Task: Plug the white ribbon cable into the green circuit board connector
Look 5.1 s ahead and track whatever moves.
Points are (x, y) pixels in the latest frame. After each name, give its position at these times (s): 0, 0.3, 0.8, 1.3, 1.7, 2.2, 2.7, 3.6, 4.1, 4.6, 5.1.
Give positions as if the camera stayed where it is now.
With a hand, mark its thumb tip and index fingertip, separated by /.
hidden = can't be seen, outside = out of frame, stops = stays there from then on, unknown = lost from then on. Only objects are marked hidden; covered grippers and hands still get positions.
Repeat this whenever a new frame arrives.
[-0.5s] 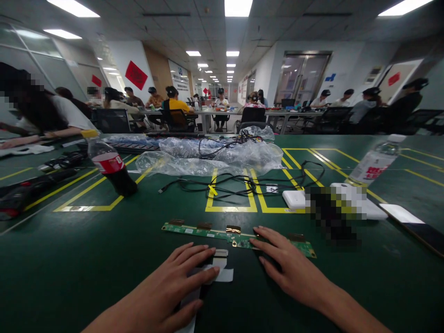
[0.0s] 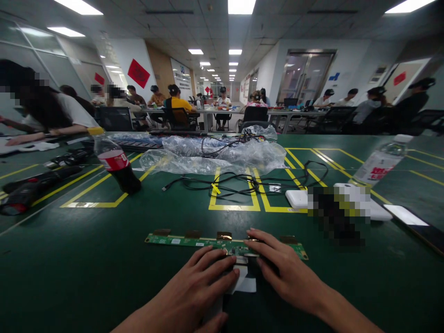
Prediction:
white ribbon cable: (218, 303) (215, 304) (214, 297) (213, 296) (213, 295) (212, 292) (211, 291) (167, 289) (109, 249) (124, 237) (123, 240)
long green circuit board: (225, 244) (221, 243) (212, 239) (208, 242) (207, 242) (208, 243) (207, 243) (181, 226) (113, 212) (114, 209) (114, 208)
left hand: (214, 312)/(242, 276) (214, 313)/(241, 275) (216, 308)/(239, 269) (215, 301)/(235, 262) (214, 298)/(235, 262) (215, 293)/(235, 263) (215, 292)/(235, 260) (191, 252)/(200, 235) (134, 218)/(136, 212) (136, 211)/(140, 205) (134, 212)/(139, 204)
right hand: (263, 259)/(245, 244) (274, 262)/(255, 255) (268, 272)/(241, 253) (269, 274)/(239, 258) (267, 274)/(240, 262) (266, 274)/(240, 261) (265, 275)/(238, 259) (272, 259)/(252, 244) stops

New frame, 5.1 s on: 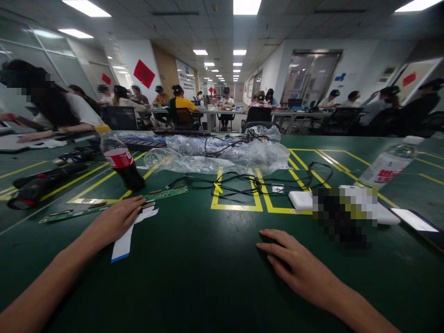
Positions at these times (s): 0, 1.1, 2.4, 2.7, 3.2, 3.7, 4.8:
white ribbon cable: (126, 237) (162, 278) (189, 297) (195, 284) (204, 287) (204, 290) (211, 280)
long green circuit board: (118, 204) hidden (207, 252) (210, 238) (211, 235) (206, 237) (206, 237)
right hand: (273, 260)/(256, 247) (273, 259)/(256, 244) (269, 259)/(254, 237) (266, 264)/(253, 241) (263, 272)/(248, 244) (261, 286)/(241, 254) (258, 282)/(239, 254)

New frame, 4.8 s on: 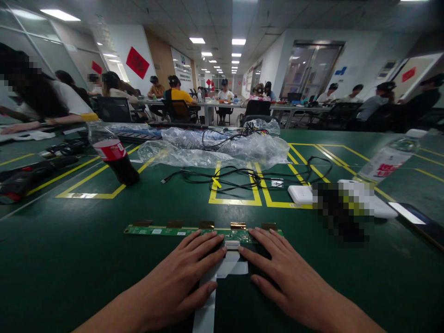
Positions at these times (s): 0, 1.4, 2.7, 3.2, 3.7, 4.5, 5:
white ribbon cable: (209, 277) (199, 274) (142, 227) (142, 229) (141, 224) (184, 286) (187, 279)
long green circuit board: (204, 232) (198, 234) (122, 199) stops
left hand: (212, 283)/(231, 252) (208, 269)/(222, 241) (152, 207)/(151, 192) (156, 209)/(156, 194) (148, 205)/(153, 195) (192, 259)/(216, 246) (160, 212)/(154, 195)
right hand: (257, 278)/(239, 250) (260, 272)/(241, 247) (265, 265)/(248, 250) stops

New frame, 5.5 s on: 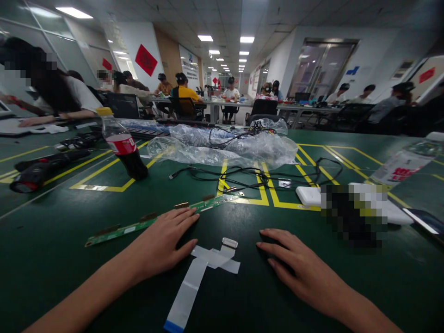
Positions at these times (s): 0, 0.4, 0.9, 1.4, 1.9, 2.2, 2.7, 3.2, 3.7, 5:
white ribbon cable: (195, 274) (201, 279) (202, 281) (203, 281) (208, 286) (208, 288) (207, 290) (215, 289) (217, 283) (215, 282)
long green circuit board: (160, 220) (198, 225) (206, 228) (210, 229) (211, 230) (213, 232) (204, 233) (210, 232) stops
left hand: (195, 241)/(198, 215) (204, 260)/(219, 237) (207, 276)/(234, 258) (208, 286)/(236, 259) (212, 288)/(240, 262) (213, 293)/(242, 264) (213, 297)/(239, 266) (217, 305)/(242, 263) (219, 291)/(241, 253) (217, 294)/(238, 254)
right hand: (274, 262)/(257, 247) (272, 259)/(257, 238) (275, 255)/(260, 235) (272, 261)/(252, 240) (271, 259)/(259, 251) (274, 260)/(283, 283) (275, 256)/(260, 248) (260, 276)/(242, 249) stops

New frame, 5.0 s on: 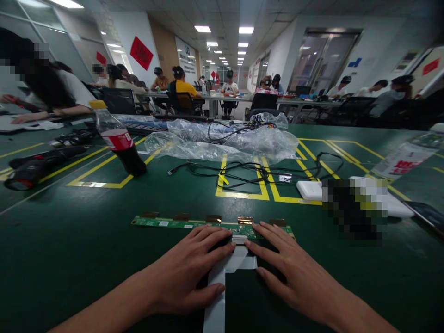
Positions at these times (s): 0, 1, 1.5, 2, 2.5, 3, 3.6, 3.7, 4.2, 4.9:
white ribbon cable: (216, 276) (219, 273) (217, 271) (217, 271) (218, 271) (217, 271) (216, 272) (214, 272) (216, 272) (216, 267)
left hand: (219, 288)/(239, 248) (218, 282)/(239, 247) (217, 280)/(240, 248) (219, 281)/(240, 247) (218, 281)/(241, 247) (220, 279)/(240, 247) (219, 282)/(239, 246) (220, 281)/(239, 245) (221, 281)/(239, 245) (219, 271)/(238, 243)

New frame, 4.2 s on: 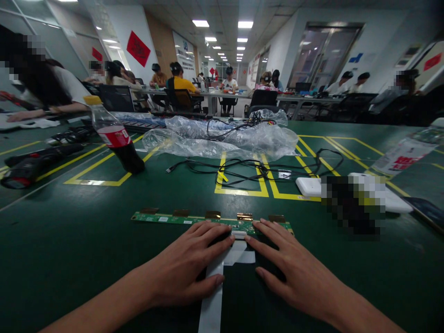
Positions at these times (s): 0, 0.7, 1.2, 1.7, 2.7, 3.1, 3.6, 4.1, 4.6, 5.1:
white ribbon cable: (215, 268) (216, 263) (146, 246) (137, 218) (140, 221) (194, 259) (206, 270) (206, 270) (211, 268) (217, 272)
long green circuit board: (212, 222) (213, 219) (152, 197) (142, 184) (140, 181) (140, 181) (139, 182) (191, 210) (217, 219) (218, 221)
left hand: (220, 276)/(238, 241) (218, 267)/(237, 239) (175, 212)/(178, 200) (155, 194)/(163, 186) (159, 206)/(162, 195) (209, 245)/(217, 226) (161, 199)/(154, 184) (196, 241)/(200, 218) (216, 266)/(233, 239) (221, 273)/(241, 242)
right hand: (260, 270)/(245, 238) (264, 267)/(249, 235) (278, 247)/(262, 233) (278, 247)/(263, 236) (279, 246)/(264, 236) (280, 246)/(264, 236) (279, 247)/(265, 237) (279, 246)/(263, 231) (276, 256)/(256, 237) (272, 275)/(252, 238)

